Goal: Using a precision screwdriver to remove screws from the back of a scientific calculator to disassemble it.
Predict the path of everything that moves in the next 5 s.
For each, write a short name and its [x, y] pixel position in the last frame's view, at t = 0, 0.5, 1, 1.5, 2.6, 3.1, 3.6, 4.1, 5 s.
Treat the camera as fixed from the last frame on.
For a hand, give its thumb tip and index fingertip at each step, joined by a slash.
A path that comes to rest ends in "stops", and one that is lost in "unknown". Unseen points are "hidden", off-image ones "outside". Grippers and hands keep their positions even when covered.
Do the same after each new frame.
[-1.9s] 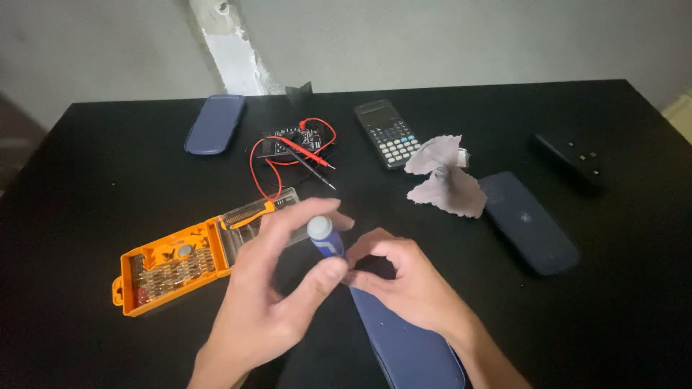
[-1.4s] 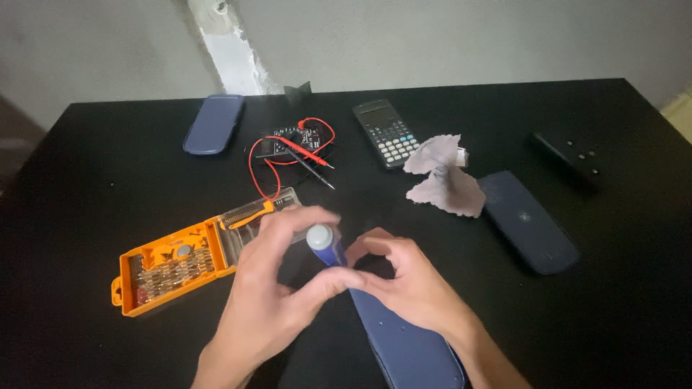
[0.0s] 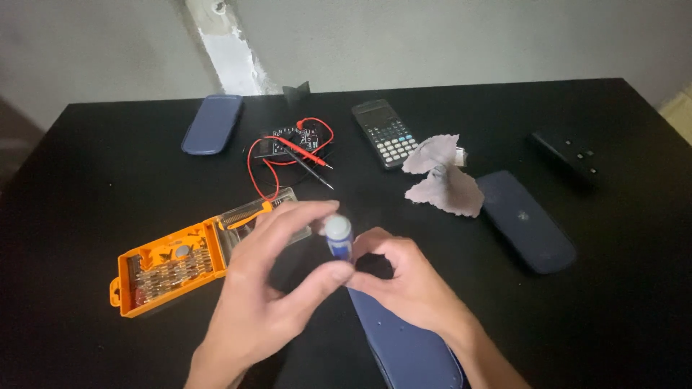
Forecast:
blue and grey precision screwdriver: [342, 245] [338, 255] [340, 260] [345, 259] [352, 252] [346, 256] stops
left hand: [349, 265]/[338, 212] [360, 273]/[341, 246] [363, 277]/[336, 252] [361, 275]/[341, 250] [350, 269]/[355, 236] [362, 278]/[351, 222] [363, 279]/[335, 255] [361, 273]/[345, 247] [360, 273]/[339, 245]

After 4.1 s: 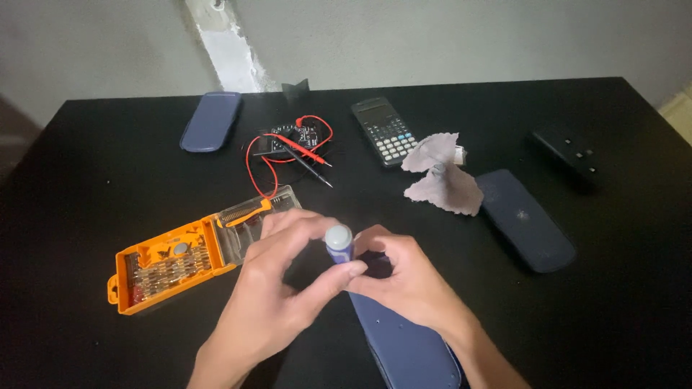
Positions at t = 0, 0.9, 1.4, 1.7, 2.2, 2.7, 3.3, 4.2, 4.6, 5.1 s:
blue and grey precision screwdriver: [342, 252] [341, 251] [339, 250] [340, 248] [331, 239] [329, 239] [330, 239] [335, 235] [333, 241] [332, 240]
left hand: [360, 271]/[344, 245] [359, 271]/[339, 243] [358, 270]/[335, 241] [358, 269]/[338, 239] [352, 261]/[326, 235] [351, 261]/[327, 232] [352, 262]/[328, 234] [347, 260]/[345, 203] [353, 266]/[327, 229] [353, 264]/[327, 228]

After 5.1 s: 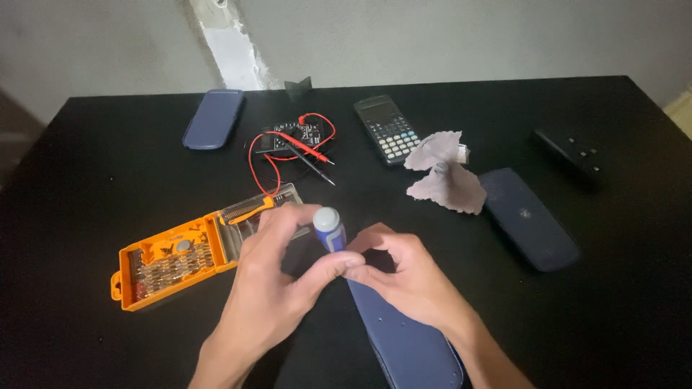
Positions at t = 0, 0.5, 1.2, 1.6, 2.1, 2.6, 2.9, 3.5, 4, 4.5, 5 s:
blue and grey precision screwdriver: [334, 239] [298, 214] [279, 202] [286, 200] [274, 198] [283, 201] [281, 201] [264, 197] [287, 207] [284, 212] [272, 203]
blue scientific calculator: [402, 332] [402, 332] [402, 332] [402, 332] [402, 332] [402, 332] [402, 332] [402, 332] [402, 332] [399, 313] [392, 294]
left hand: [356, 262]/[329, 226] [327, 227]/[292, 204] [289, 192]/[272, 202] [297, 196]/[276, 186] [287, 191]/[269, 189] [294, 193]/[277, 192] [294, 193]/[277, 192] [273, 188]/[262, 194] [301, 200]/[287, 202] [299, 201]/[281, 212] [276, 189]/[271, 187]
right hand: [342, 268]/[341, 267] [374, 226]/[359, 233] [394, 233]/[358, 228] [377, 236]/[352, 231] [387, 228]/[356, 224] [379, 233]/[351, 229] [376, 236]/[347, 232] [388, 227]/[361, 214] [395, 257]/[383, 213] [359, 267]/[384, 252] [371, 336]/[343, 269]

